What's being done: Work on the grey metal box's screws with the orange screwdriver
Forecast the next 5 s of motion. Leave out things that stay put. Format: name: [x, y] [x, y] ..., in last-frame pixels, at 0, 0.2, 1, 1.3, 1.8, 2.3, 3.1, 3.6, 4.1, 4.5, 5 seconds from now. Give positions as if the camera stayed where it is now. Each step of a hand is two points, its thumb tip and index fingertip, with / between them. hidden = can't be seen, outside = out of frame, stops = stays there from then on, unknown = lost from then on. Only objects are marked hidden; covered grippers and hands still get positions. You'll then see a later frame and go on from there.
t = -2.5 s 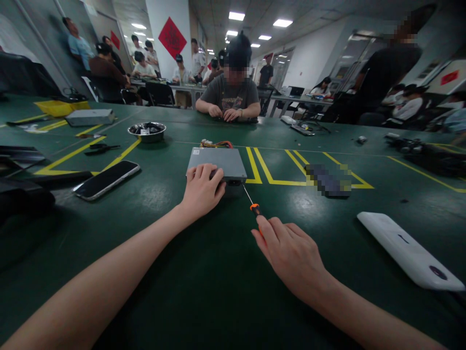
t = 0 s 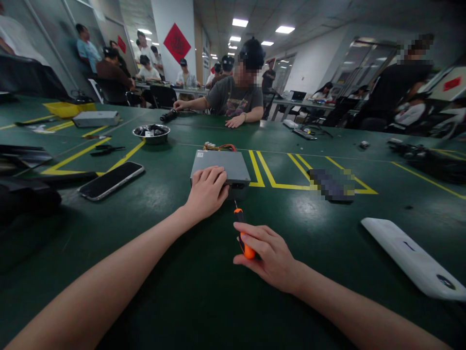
right hand: [240, 264]/[240, 241] [244, 260]/[232, 241] [244, 260]/[242, 243] [242, 262]/[231, 240] [241, 262]/[229, 244] [237, 264]/[227, 240] [237, 259]/[230, 239] [242, 253]/[234, 244] [242, 245]/[242, 229] stops

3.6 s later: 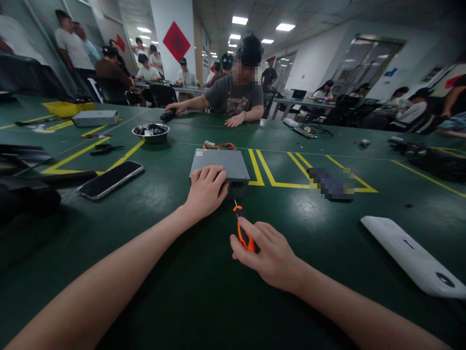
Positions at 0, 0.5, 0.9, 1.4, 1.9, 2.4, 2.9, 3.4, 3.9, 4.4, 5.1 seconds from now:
orange and black screwdriver: [240, 215] [242, 214] [242, 213] [241, 215] [245, 212] [262, 212] [262, 212] [261, 214] stops
right hand: [240, 251]/[232, 243] [240, 243]/[240, 227] [241, 241]/[239, 228] [240, 241]/[238, 227] [249, 235]/[247, 225] [267, 230]/[267, 224] [266, 229]/[266, 222] [268, 238]/[255, 223] [268, 235]/[259, 220] [264, 234]/[259, 220] [271, 240]/[256, 227]

